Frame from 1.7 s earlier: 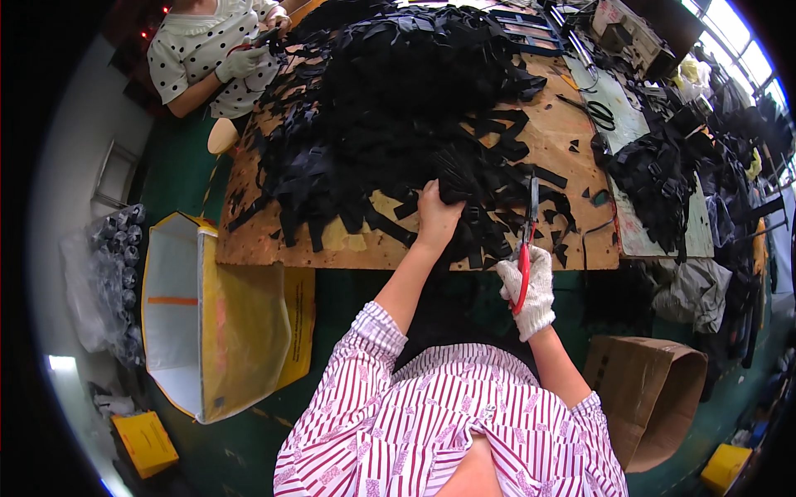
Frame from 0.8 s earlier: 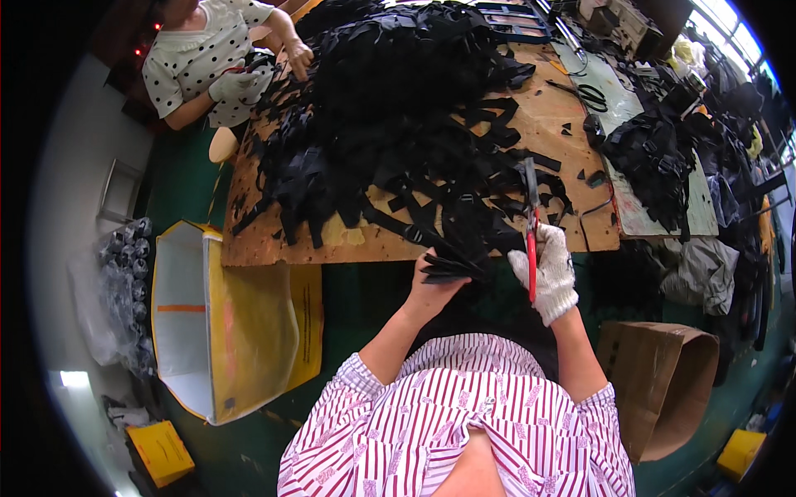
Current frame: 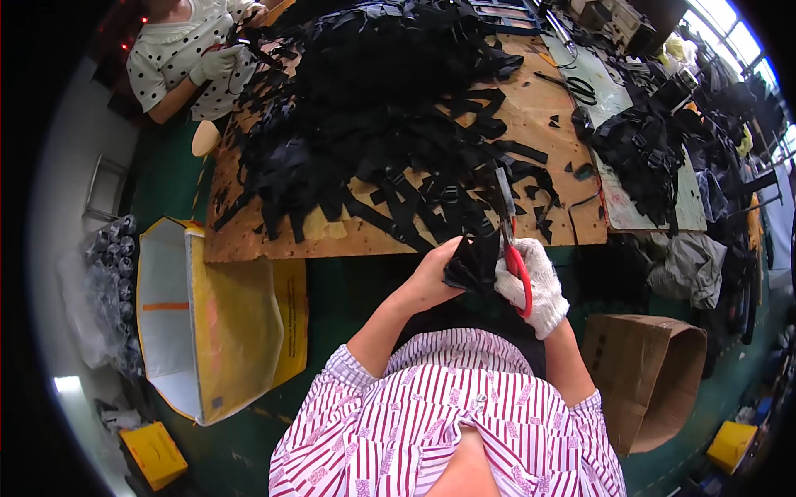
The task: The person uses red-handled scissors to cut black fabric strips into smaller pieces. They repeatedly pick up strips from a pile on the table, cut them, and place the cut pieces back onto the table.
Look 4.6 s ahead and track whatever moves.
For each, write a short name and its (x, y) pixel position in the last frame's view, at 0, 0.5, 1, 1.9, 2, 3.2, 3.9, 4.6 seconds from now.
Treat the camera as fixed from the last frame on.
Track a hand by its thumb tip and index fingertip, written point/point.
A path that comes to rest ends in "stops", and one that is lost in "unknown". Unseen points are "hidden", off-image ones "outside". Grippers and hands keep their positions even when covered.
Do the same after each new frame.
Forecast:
red-handled scissors: (510, 241) (517, 268) (494, 274) (487, 274) (487, 274) (486, 274) (530, 270) (536, 270)
bundle of black buckled straps: (470, 255) (428, 224) (433, 226) (435, 225) (435, 227) (435, 235) (483, 268) (279, 242)
left hand: (477, 283)/(483, 253) (446, 247)/(446, 238) (453, 249)/(452, 241) (453, 256)/(455, 249) (453, 257)/(454, 250) (452, 266)/(452, 260) (488, 281)/(488, 260) (253, 230)/(269, 234)
right hand: (496, 277)/(509, 252) (502, 302)/(517, 277) (483, 313)/(499, 280) (477, 312)/(497, 280) (478, 311)/(498, 279) (475, 309)/(487, 284) (521, 290)/(519, 281) (533, 283)/(524, 282)

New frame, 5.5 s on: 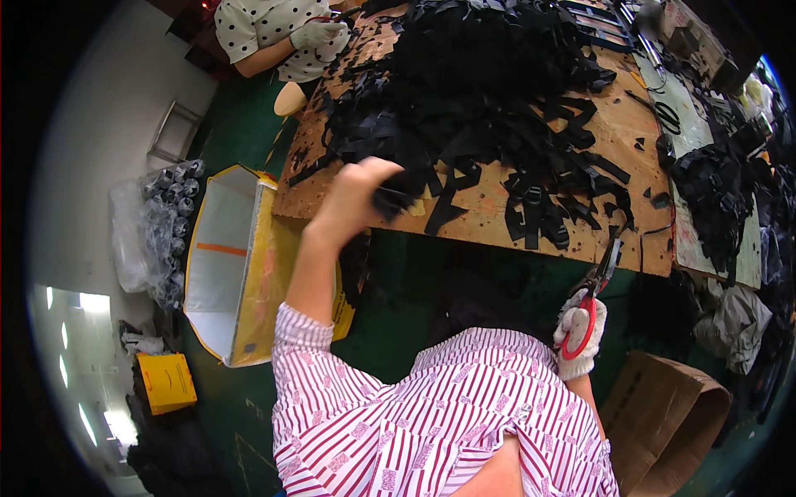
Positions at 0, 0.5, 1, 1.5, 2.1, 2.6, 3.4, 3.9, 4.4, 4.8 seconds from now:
red-handled scissors: (592, 291) (595, 291) (581, 260) (587, 255) (570, 274) (549, 291) (549, 287) (552, 290) (595, 279) (667, 336)
bundle of black buckled straps: (388, 199) (446, 230) (492, 243) (521, 249) (504, 238) (508, 233) (512, 237) (518, 239) (506, 262) (641, 219)
left hand: (385, 198)/(397, 168) (433, 235)/(456, 211) (489, 268)/(492, 258) (531, 286)/(536, 266) (515, 262)/(517, 258) (520, 259)/(519, 254) (519, 273)/(518, 264) (522, 279)/(519, 280) (501, 264)/(498, 244) (589, 185)/(583, 176)
right hand: (583, 304)/(581, 298) (580, 306)/(580, 301) (554, 286)/(573, 272) (565, 277)/(586, 260) (552, 304)/(572, 281) (535, 329)/(555, 298) (530, 318)/(551, 300) (542, 320)/(550, 304) (576, 299)/(583, 288) (662, 340)/(650, 334)

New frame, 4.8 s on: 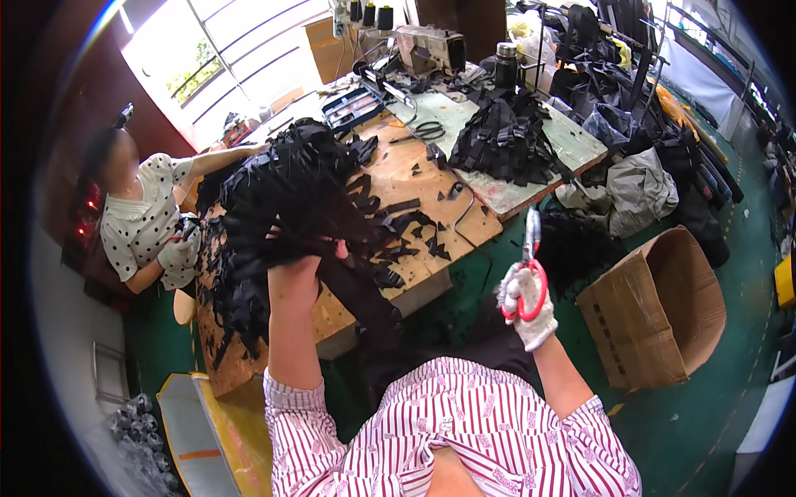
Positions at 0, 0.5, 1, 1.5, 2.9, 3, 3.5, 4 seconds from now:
red-handled scissors: (530, 263) (575, 282) (594, 275) (604, 263) (560, 298) (562, 301) (547, 301) (513, 288)
bundle of black buckled straps: (305, 230) (419, 93) (506, 84) (516, 148) (503, 137) stops
large heap of black straps: (292, 168) (292, 168) (292, 168) (292, 168) (277, 196) (277, 209) (283, 224) (287, 231)
left hand: (315, 235)/(317, 233) (423, 103)/(423, 88) (512, 59)/(509, 61) (524, 117)/(509, 103) (335, 225)/(333, 209) (342, 242)/(346, 227) (356, 267)/(347, 245) (304, 304)/(303, 300)
right hand: (526, 270)/(518, 276) (569, 276)/(565, 290) (589, 271)/(583, 280) (599, 259)/(595, 267) (555, 287)/(549, 304) (557, 291)/(551, 306) (534, 302)/(536, 304) (501, 295)/(505, 293)

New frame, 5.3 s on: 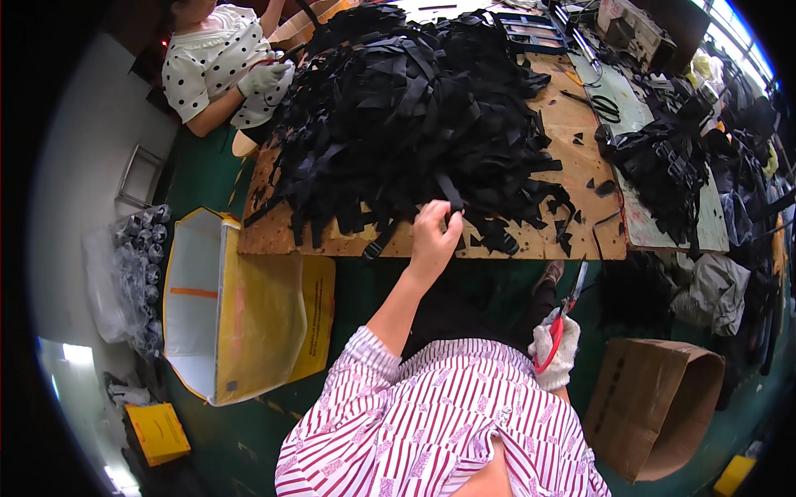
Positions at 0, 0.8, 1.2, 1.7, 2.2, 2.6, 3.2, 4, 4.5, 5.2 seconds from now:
red-handled scissors: (561, 317) (517, 272) (508, 291) (543, 277) (553, 272) (532, 284) (507, 299) (510, 302) (511, 307) (529, 301)
black strap with triangular tab: (448, 193) (482, 265) (465, 259) (497, 282) (502, 300) (479, 262) (476, 260) (487, 280) (494, 290) (434, 157)
left hand: (456, 215)/(458, 211) (463, 266)/(481, 276) (454, 238)/(471, 242) (482, 282)/(483, 285) (498, 308)/(500, 288) (476, 266)/(484, 275) (472, 261)/(475, 278) (488, 284)/(482, 300) (493, 295)/(486, 310) (444, 171)/(439, 165)
right hand: (537, 329)/(556, 317) (491, 301)/(510, 278) (493, 322)/(511, 297) (522, 296)/(525, 289) (526, 293)/(537, 278) (513, 316)/(529, 298) (500, 341)/(521, 301) (502, 333)/(516, 303) (505, 334)/(513, 312) (521, 320)/(524, 310)

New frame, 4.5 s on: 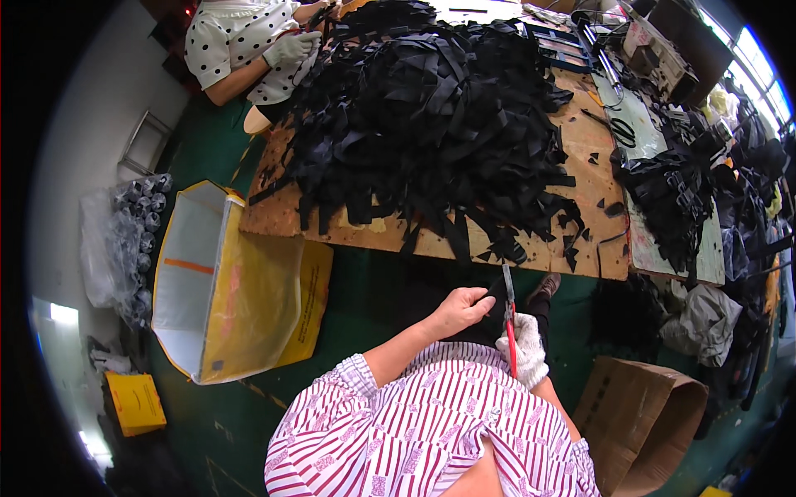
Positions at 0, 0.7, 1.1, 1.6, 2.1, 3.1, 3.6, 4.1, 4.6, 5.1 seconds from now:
red-handled scissors: (510, 314) (528, 310) (529, 309) (531, 306) (534, 310) (530, 309) (537, 298) (492, 250) stops
black strap with triangular tab: (496, 296) (452, 157) (453, 119) (381, 84) (349, 181) (313, 157) (365, 192) (350, 249) (406, 299) (429, 301)
black strap with triangular tab: hidden hidden hidden hidden hidden hidden hidden (401, 239) (440, 280) (447, 277)
left hand: (495, 301)/(486, 315) (461, 173)/(456, 166) (443, 122)/(434, 90) (408, 94)/(405, 98) (354, 188)/(354, 169) (329, 159)/(336, 163) (351, 181)/(349, 180) (365, 237)/(363, 235) (414, 276)/(416, 276) (434, 285)/(431, 270)
right hand: (501, 341)/(511, 320) (518, 328)/(521, 319) (520, 327)/(524, 319) (521, 324)/(524, 316) (523, 327)/(527, 319) (520, 329)/(524, 318) (518, 327)/(530, 307) (469, 278)/(473, 277) (471, 285)/(480, 273) (464, 280)/(476, 264)

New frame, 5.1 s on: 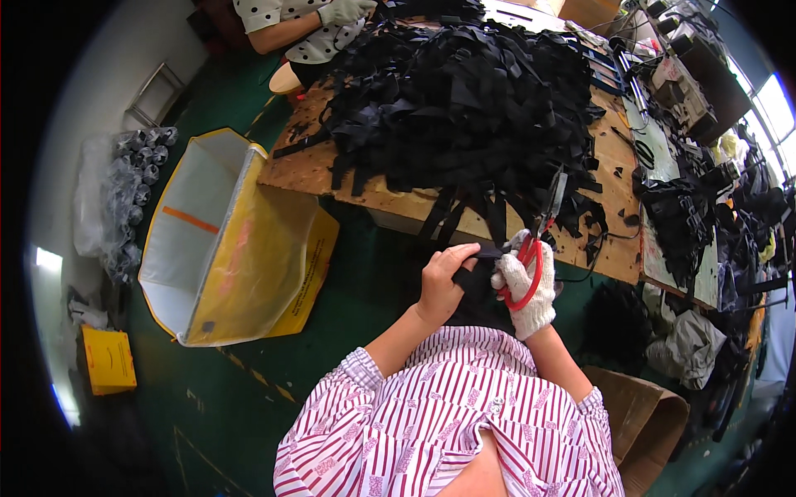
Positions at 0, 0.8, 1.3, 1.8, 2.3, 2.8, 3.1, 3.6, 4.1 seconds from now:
red-handled scissors: (539, 234) (506, 279) (506, 279) (507, 279) (512, 275) (526, 255) (540, 254) (530, 261) (524, 258)
black strap with triangular tab: (468, 276) (456, 256) (474, 272) (477, 274) (474, 272) (493, 285) (477, 276) (504, 278) (501, 272)
black strap with triangular tab: (490, 253) (475, 220) (488, 240) (493, 242) (496, 242) (500, 250) (482, 269) (510, 271) (504, 260)
left hand: (474, 261)/(476, 245) (462, 231)/(464, 233) (480, 248)/(476, 251) (482, 250)/(478, 253) (481, 255)/(480, 257) (492, 278)/(492, 263) (483, 282)/(479, 308) (510, 284)/(505, 271) (504, 282)/(506, 277)
right hand: (508, 258)/(519, 246) (498, 311)/(512, 280) (497, 310)/(513, 285) (495, 311)/(512, 289) (503, 304)/(512, 288) (509, 282)/(528, 265) (519, 280)/(540, 259) (514, 292)/(527, 269) (506, 289)/(524, 266)

